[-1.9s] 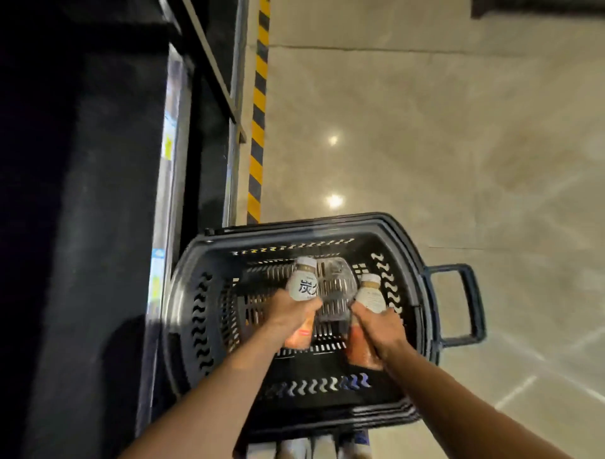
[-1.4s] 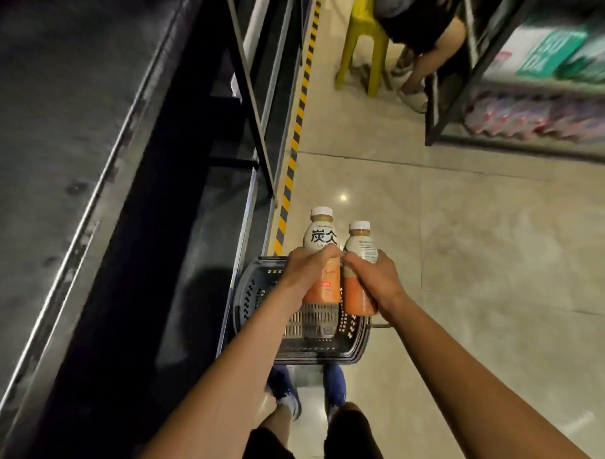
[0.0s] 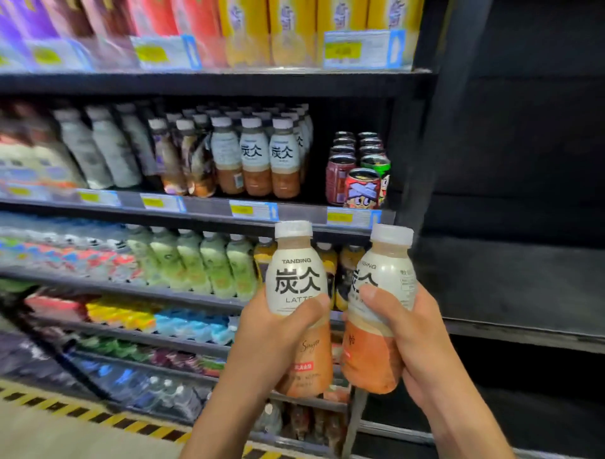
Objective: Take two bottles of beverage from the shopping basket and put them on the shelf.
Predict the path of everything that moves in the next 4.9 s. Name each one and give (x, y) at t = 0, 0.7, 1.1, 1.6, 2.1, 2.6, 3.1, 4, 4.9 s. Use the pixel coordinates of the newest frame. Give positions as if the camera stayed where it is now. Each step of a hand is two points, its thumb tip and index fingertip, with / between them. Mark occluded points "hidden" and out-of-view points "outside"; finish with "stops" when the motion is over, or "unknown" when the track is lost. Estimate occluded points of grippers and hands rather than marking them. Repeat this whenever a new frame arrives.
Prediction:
white and orange latte bottle: (299, 310) (204, 193) (225, 151) (241, 158) (245, 167) (250, 168) (246, 166) stops
white and orange coffee bottle: (380, 310) (262, 211) (271, 156) (287, 164) (283, 169) (281, 169) stops
left hand: (328, 307)/(316, 297) (220, 186)/(215, 181) (238, 132)/(239, 146) (258, 158)/(250, 161) (264, 177)/(256, 172) (268, 176)/(262, 176) (265, 174)/(255, 175) (159, 166)/(150, 162) (178, 189)/(172, 165)
right hand: (362, 296)/(360, 279) (233, 193)/(252, 189) (245, 138)/(261, 143) (265, 157)/(282, 154) (262, 163)/(272, 173) (259, 161)/(265, 170) (256, 159)/(263, 168) (168, 154)/(186, 152) (181, 178)/(196, 181)

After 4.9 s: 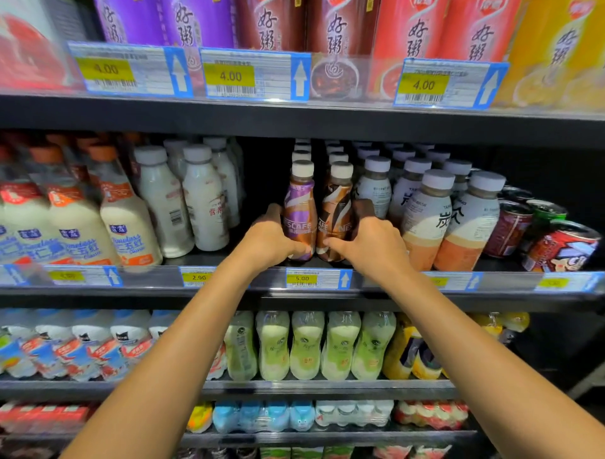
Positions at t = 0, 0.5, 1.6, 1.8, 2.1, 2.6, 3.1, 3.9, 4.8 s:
left hand: (311, 251)/(290, 219) (313, 250)/(290, 217) (312, 249)/(290, 214) (314, 250)/(290, 216) (314, 249)/(289, 214) (307, 226)/(281, 221) (451, 237)/(402, 217) (443, 244)/(400, 232) (443, 247)/(402, 231)
right hand: (322, 238)/(356, 244) (322, 239)/(353, 239) (325, 242)/(349, 228) (325, 242)/(351, 223) (325, 242)/(350, 230) (350, 225)/(363, 232) (493, 217)/(517, 203) (465, 237)/(488, 197) (459, 239)/(478, 199)

